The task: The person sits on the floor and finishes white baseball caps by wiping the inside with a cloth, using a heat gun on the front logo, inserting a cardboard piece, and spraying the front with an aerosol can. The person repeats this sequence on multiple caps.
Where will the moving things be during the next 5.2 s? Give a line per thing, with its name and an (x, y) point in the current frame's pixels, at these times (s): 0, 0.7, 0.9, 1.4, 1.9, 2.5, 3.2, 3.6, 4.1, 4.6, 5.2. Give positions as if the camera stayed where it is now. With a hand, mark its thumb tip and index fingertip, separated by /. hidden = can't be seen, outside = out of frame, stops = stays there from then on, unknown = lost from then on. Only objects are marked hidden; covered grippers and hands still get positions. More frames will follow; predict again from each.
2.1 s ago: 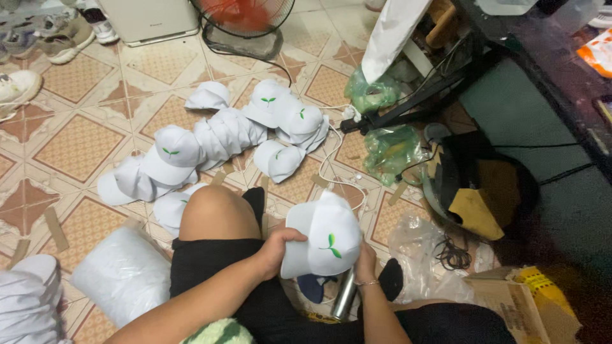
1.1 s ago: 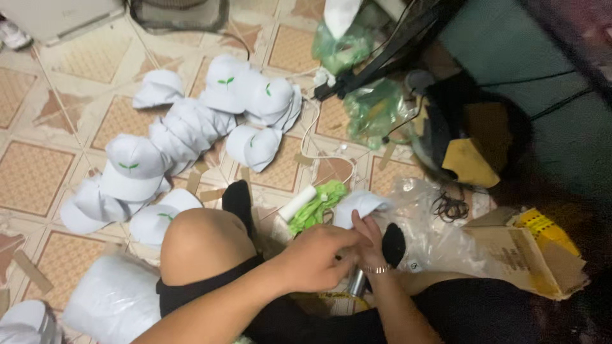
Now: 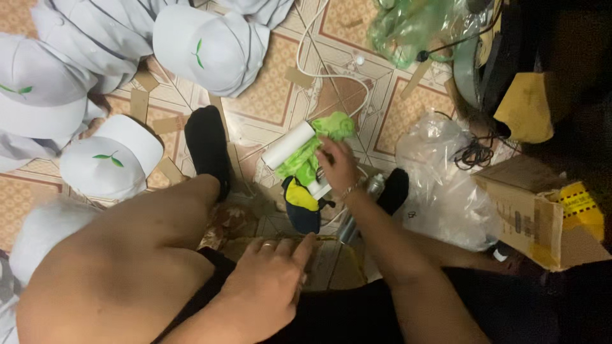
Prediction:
white cap with green sprout logo: (111, 159) (111, 159) (111, 159) (111, 159) (111, 159) (111, 159) (129, 165) (126, 161) stops
green cloth: (314, 151) (333, 142) (356, 141) (375, 125) stops
watermelon plush toy: hidden hidden hidden outside (424, 260) (398, 236) (397, 241) (401, 245) (370, 245) outside outside
white handheld heat gun: (295, 153) (295, 153) (295, 153) (308, 156) (320, 132) (320, 132) (320, 132) (320, 132) hidden hidden hidden
clear plastic bag of white caps: (48, 239) (48, 239) (48, 239) (48, 239) (48, 239) (48, 239) (48, 239) (48, 239) (48, 239) outside outside
left hand: (294, 283)/(308, 232) (302, 266)/(310, 222) (306, 249)/(308, 226) (304, 189)/(303, 167) (111, 267)/(102, 255) (149, 216)/(138, 213) (123, 168)/(125, 160) (130, 173)/(106, 172) (216, 309)/(174, 315) (64, 329)/(97, 329) outside
right hand: (322, 148)/(321, 134) (345, 152)/(355, 135) (346, 177)/(354, 158) outside (440, 253)/(457, 223) (407, 226)/(414, 206) (389, 229)/(401, 205) (388, 234)/(396, 204) (368, 223)/(378, 195) (356, 308)/(358, 297) outside/(215, 328)

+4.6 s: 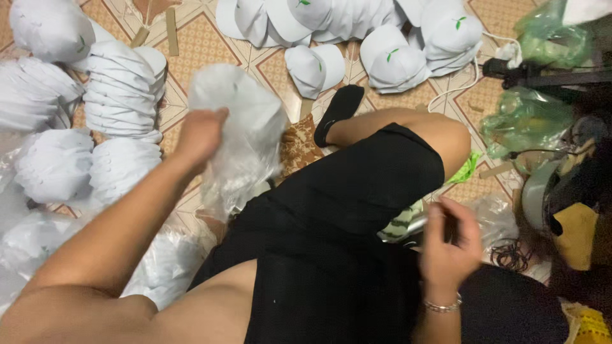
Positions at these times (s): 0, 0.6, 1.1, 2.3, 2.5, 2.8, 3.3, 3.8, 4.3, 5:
clear plastic bag of white caps: (237, 129) (285, 170) (287, 179) (273, 178) (270, 170) (276, 182) (269, 196) (267, 187) (267, 186) (245, 201)
left hand: (229, 114)/(229, 134) (276, 170)/(262, 154) (270, 168)/(274, 178) (253, 241)/(255, 235) (247, 223)/(253, 219) (241, 226)/(244, 223) (243, 260)/(241, 253) (228, 234)/(220, 234) (226, 217)/(215, 227) (230, 222)/(222, 230)
right hand: (434, 207)/(442, 199) (320, 195)/(320, 174) (366, 230)/(359, 213) (285, 202)/(294, 193) (287, 199)/(291, 199) (261, 217)/(261, 213) (272, 169)/(273, 163) (275, 173)/(278, 165) (273, 165)/(281, 155) (233, 187)/(234, 165)

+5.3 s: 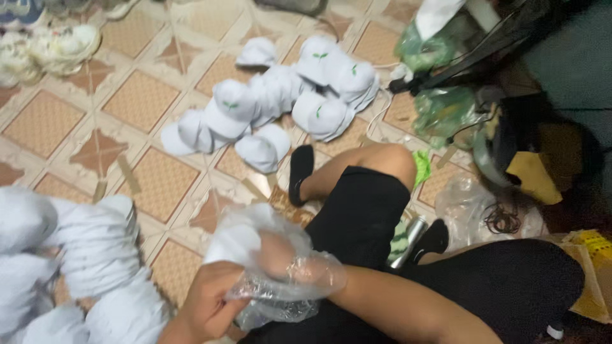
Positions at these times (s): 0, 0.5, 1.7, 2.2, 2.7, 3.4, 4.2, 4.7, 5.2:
white cap with green sprout logo: (237, 247) (270, 279) (455, 201) (430, 204) (435, 164) (413, 167) (414, 136) (447, 150) (378, 248)
watermelon plush toy: (401, 239) (401, 239) (401, 239) (401, 239) (401, 239) (401, 239) (389, 227) (566, 166) (439, 222)
clear plastic bag of white caps: (263, 263) (258, 243) (244, 182) stops
left hand: (251, 300)/(249, 291) (207, 219)/(221, 208) (371, 178)/(374, 158) (406, 142)/(420, 120) (435, 167)/(426, 159) (420, 146)/(409, 161) (399, 132)/(398, 115) (430, 141)/(433, 125) (368, 233)/(374, 214)
right hand: (245, 266)/(240, 243) (321, 289)/(312, 245) (471, 211)/(462, 210) (447, 220)/(468, 236) (438, 174)/(439, 172) (413, 167)/(420, 156) (372, 243)/(391, 223) (554, 212)/(578, 155) (410, 266)/(417, 226)

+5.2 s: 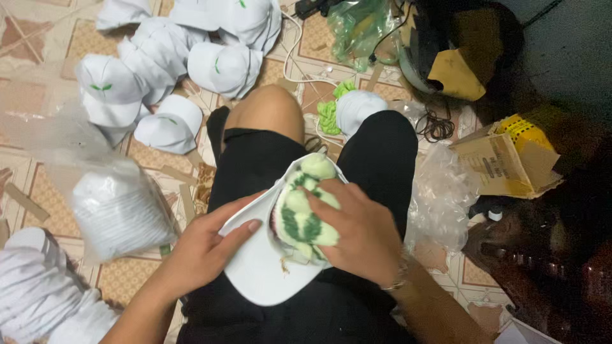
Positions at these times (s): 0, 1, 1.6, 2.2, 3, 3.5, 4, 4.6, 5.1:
white cap with green sprout logo: (273, 239) (281, 233) (271, 176) (232, 81) (258, 73) (283, 81) (250, 218) (281, 198) (284, 192)
green cloth: (331, 111) (331, 111) (331, 111) (331, 111) (332, 83) (415, 2) (277, 224) (343, 216) (327, 205)
watermelon plush toy: (308, 210) (316, 213) (316, 143) (258, 53) (276, 29) (305, 38) hidden hidden hidden
navy and yellow ironing mitt: hidden hidden hidden (296, 179) (318, 138) (414, 60) (274, 268) (296, 253) (287, 262)
left hand: (254, 229)/(263, 199) (261, 225)/(265, 199) (259, 185)/(253, 161) (231, 83)/(228, 72) (253, 77)/(247, 69) (273, 77)/(271, 63) (264, 222)/(270, 208) (267, 242)/(283, 193) (276, 226)/(283, 184)
right hand: (311, 243)/(309, 200) (297, 234)/(299, 205) (346, 172)/(349, 149) (299, 183)/(299, 182) (324, 121)/(324, 113) (462, 57)/(472, 33) (276, 219)/(274, 188) (291, 210)/(294, 208) (307, 267)/(301, 240)

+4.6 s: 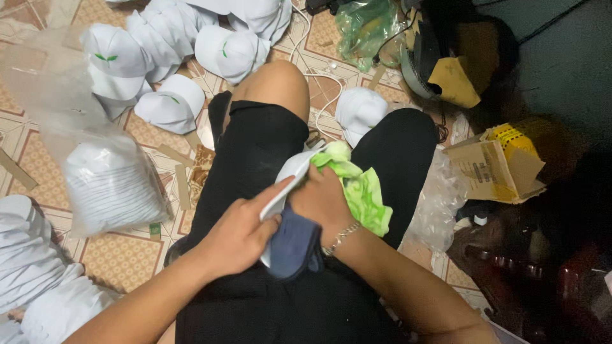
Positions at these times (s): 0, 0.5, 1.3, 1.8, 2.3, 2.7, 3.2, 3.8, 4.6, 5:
white cap with green sprout logo: (291, 182) (295, 174) (306, 183) (311, 187) (335, 200) (330, 200) (306, 190) (322, 188) (308, 192) (305, 196)
green cloth: (359, 189) (347, 165) (346, 162) (330, 179) (328, 163) (355, 183) (358, 174) (477, 158) (402, 163) (384, 177)
watermelon plush toy: hidden hidden hidden hidden hidden hidden (371, 155) (368, 154) (362, 164) (364, 165)
navy and yellow ironing mitt: (295, 244) (288, 246) (321, 211) hidden hidden hidden (315, 202) (324, 195) hidden hidden
left hand: (274, 222)/(292, 177) (285, 206)/(295, 166) (314, 223)/(298, 158) (315, 241)/(312, 170) (332, 272)/(339, 188) (308, 271)/(324, 190) (293, 192)/(304, 162) (315, 172)/(317, 160) (304, 230)/(302, 234) (301, 228)/(296, 239)
right hand: (295, 199)/(298, 197) (310, 251)/(306, 224) (341, 233)/(335, 214) (312, 224)/(317, 220) (324, 215)/(328, 208) (326, 245)/(328, 233) (343, 176)/(350, 164) (326, 201)/(331, 176) (316, 211)/(313, 206) (350, 228)/(340, 220)

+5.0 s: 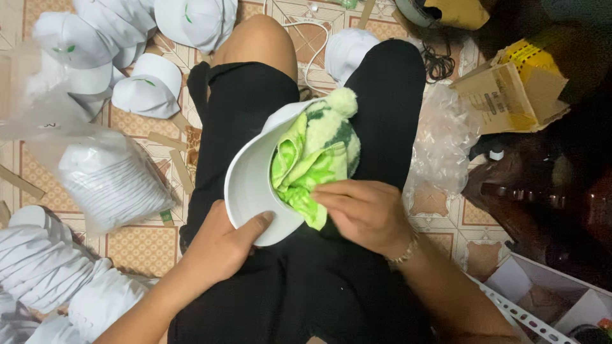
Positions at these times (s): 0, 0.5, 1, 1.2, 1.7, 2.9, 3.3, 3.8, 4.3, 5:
white cap with green sprout logo: (270, 177) (318, 176) (305, 156) (292, 160) (281, 133) outside outside outside outside outside
white handheld heat gun: hidden hidden hidden hidden hidden (266, 111) (280, 77) outside outside outside
left hand: (268, 215)/(268, 226) (319, 260)/(294, 240) (269, 217)/(267, 213) (256, 216)/(250, 215) (221, 185)/(205, 180) outside outside outside outside (259, 1)/outside
right hand: (325, 205)/(312, 198) (294, 191)/(290, 187) (289, 195)/(284, 174) (299, 191)/(284, 168) (338, 162)/(302, 144) (263, 123)/(271, 112) (276, 89)/(283, 78) outside/(366, 21) outside/(342, 22) outside/(338, 15)

